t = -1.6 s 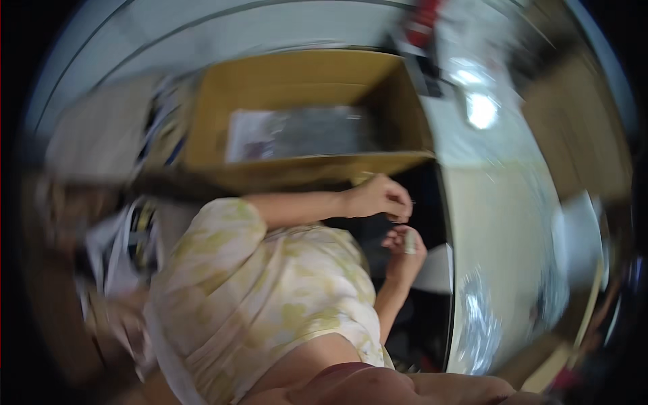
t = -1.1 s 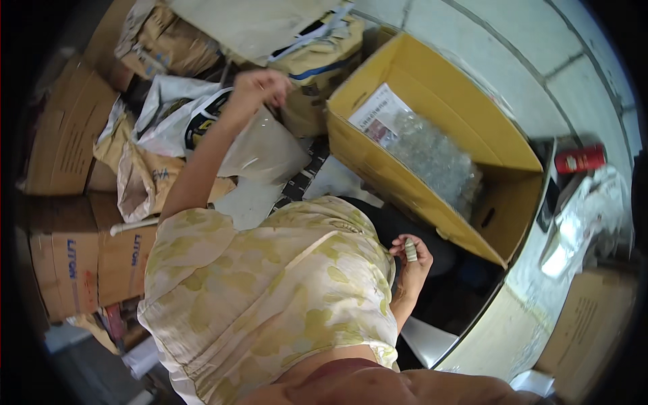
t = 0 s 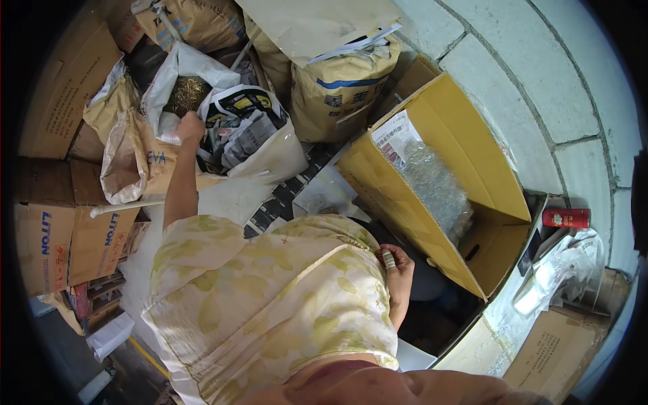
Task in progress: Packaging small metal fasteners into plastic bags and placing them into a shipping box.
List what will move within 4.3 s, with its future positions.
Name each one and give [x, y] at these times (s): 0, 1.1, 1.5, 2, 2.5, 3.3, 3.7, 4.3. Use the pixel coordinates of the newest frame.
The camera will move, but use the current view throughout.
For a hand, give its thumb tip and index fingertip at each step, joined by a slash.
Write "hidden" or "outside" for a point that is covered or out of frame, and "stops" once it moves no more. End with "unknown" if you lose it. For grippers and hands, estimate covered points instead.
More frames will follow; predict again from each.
left hand: [199, 119]/[196, 120] [460, 292]/[460, 296] [435, 370]/[433, 372] [434, 375]/[432, 377] [442, 357]/[441, 359] [395, 386]/[416, 399] [400, 364]/[417, 371] [433, 362]/[438, 367]
right hand: [386, 251]/[382, 248] [399, 310]/[403, 305] [386, 368]/[392, 369] [380, 376]/[383, 376] [376, 391]/[379, 393] outside [416, 379]/[419, 371] outside

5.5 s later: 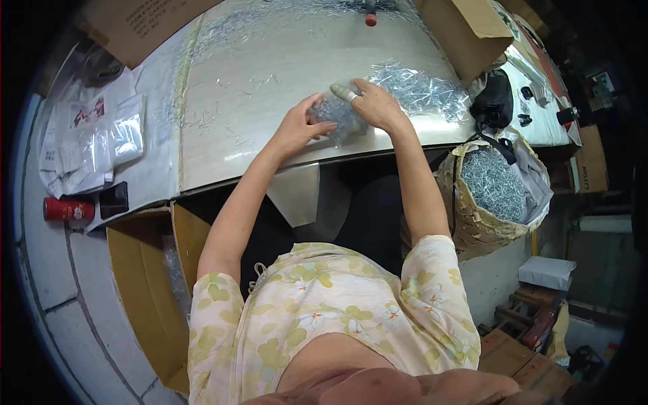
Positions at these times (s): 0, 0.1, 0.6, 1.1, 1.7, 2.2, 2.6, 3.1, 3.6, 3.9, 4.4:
bunch of clear bags filled with metal fasteners: [334, 116] [335, 108] [325, 104] [330, 108] [156, 318] [204, 319] stops
left hand: [334, 128]/[324, 97] [336, 128]/[322, 95] [336, 126]/[312, 92] [211, 264]/[204, 249] [180, 330]/[184, 330] [214, 321]/[217, 318] [221, 326]/[221, 323] [222, 321]/[213, 314] [221, 317]/[212, 308] [209, 313]/[212, 312] [160, 286]/[156, 279]
right hand: [335, 90]/[357, 86] [326, 103]/[352, 90] [331, 112]/[339, 89] [331, 120]/[331, 85] [162, 303]/[158, 291] [216, 319]/[208, 306] [183, 305]/[177, 299] [190, 219]/[186, 212] [204, 238]/[199, 231] [217, 242]/[212, 233] [447, 104]/[463, 101]

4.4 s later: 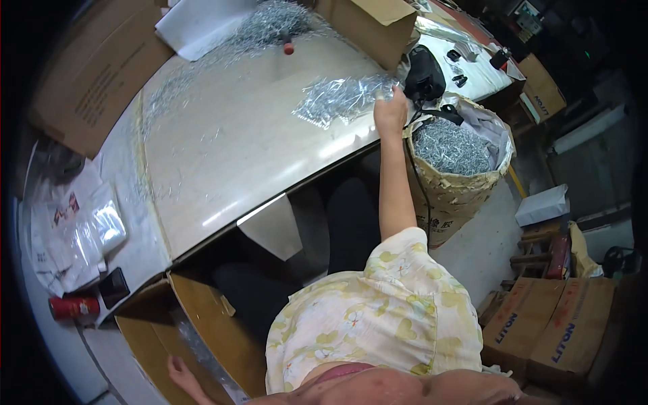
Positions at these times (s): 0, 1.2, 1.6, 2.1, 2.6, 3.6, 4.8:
bunch of clear bags filled with metal fasteners: [344, 99] [335, 98] [330, 98] [319, 98] [320, 103] [210, 122] [233, 387]
left hand: [185, 367]/[178, 362] [315, 115]/[302, 86] [316, 115]/[304, 88] [317, 114]/[300, 91] [318, 111]/[302, 91] [179, 395]/[179, 387] [238, 391]/[238, 386]
right hand: [367, 94]/[382, 85] [362, 79]/[363, 80] [348, 73]/[346, 78] [321, 71]/[328, 79] [301, 103]/[312, 95] [204, 123]/[198, 116] [231, 386]/[224, 380]

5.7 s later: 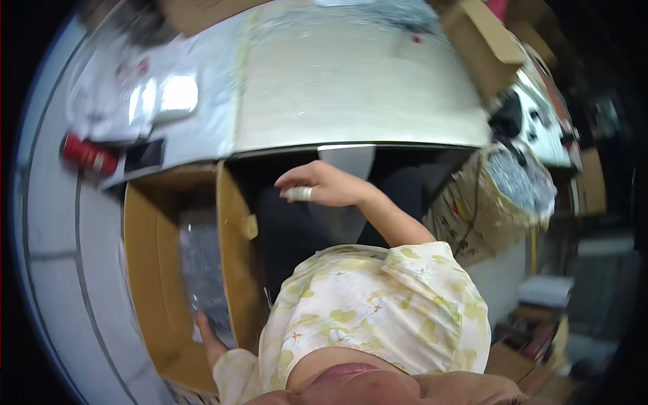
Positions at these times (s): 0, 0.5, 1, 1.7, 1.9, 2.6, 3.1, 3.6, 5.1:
red-tipped magnet tool covered in fasteners: [410, 17] [410, 17] [410, 18] [403, 34] [404, 33] [406, 40] [417, 7] [405, 32] [414, 37]
handful of loose metal fasteners: hidden hidden [308, 13] [316, 23] [332, 43] [352, 88] [361, 59] [364, 81] [376, 97]
left hand: [191, 302]/[185, 304] [176, 285]/[167, 280] [267, 126]/[273, 109] [313, 32]/[306, 19] [324, 54]/[326, 42] [349, 82]/[348, 76] [357, 39]/[355, 36] [292, 34]/[283, 24] [362, 100]/[367, 89]
right hand: [286, 196]/[276, 187] [411, 79]/[405, 73] [409, 47]/[409, 48] [427, 90]/[431, 83] [426, 88]/[431, 81] [397, 86]/[399, 87] [437, 55]/[428, 51] [415, 89]/[414, 83] [414, 86]/[413, 87]

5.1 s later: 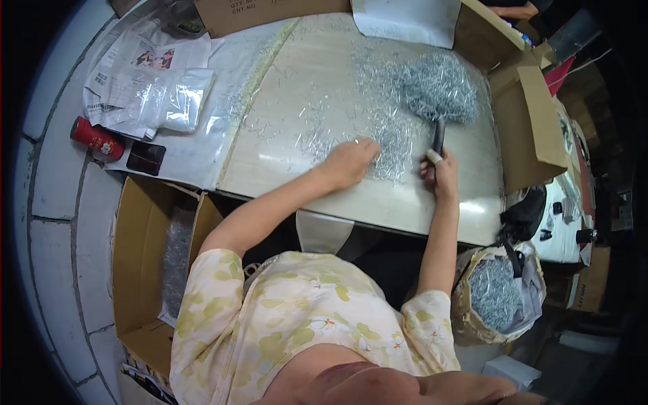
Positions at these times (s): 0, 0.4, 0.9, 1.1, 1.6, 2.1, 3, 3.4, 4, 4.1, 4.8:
red-tipped magnet tool covered in fasteners: [439, 96] [455, 80] [450, 74] [462, 78] [458, 72] stops
handful of loose metal fasteners: [383, 154] [353, 82] [330, 95] [335, 94] [344, 84] [396, 118] [418, 66] [434, 66] [438, 87] [428, 92] hidden
left hand: [362, 158]/[371, 146] [346, 60]/[348, 56] [327, 84]/[322, 71] [332, 104]/[327, 83] [353, 82]/[347, 81] [292, 109]/[295, 99] [265, 132]/[266, 125] [266, 134]/[267, 126] stops
right hand: [427, 151]/[427, 151] [465, 132]/[460, 129] [464, 98]/[459, 99] [471, 88]/[464, 87] [385, 119]/[385, 105] [408, 98]/[398, 94] [427, 45]/[420, 36] [441, 48]/[432, 42] [430, 72]/[432, 68] [427, 74]/[428, 73] [389, 137]/[383, 124]

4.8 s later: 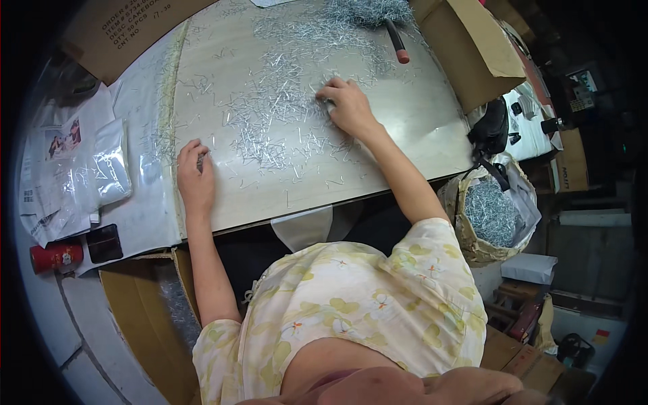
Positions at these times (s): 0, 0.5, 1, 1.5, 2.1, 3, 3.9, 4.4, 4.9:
small empty clear plastic bag: hidden hidden hidden hidden hidden [144, 182] [209, 229] [308, 277] [306, 277]
left hand: [205, 157]/[205, 151] [205, 157]/[205, 151] [204, 156]/[204, 150] [204, 156]/[203, 150] [206, 153]/[206, 147] [181, 183]/[158, 177] [205, 203]/[215, 211] [299, 264]/[299, 252] [298, 259]/[298, 250]
right hand: [330, 103]/[319, 91] [387, 29]/[384, 18] [325, 100]/[317, 88] [371, 72]/[369, 66] [322, 53]/[324, 37] [409, 131]/[409, 122] [401, 164]/[401, 148] [309, 252]/[305, 245] [308, 253]/[304, 242]

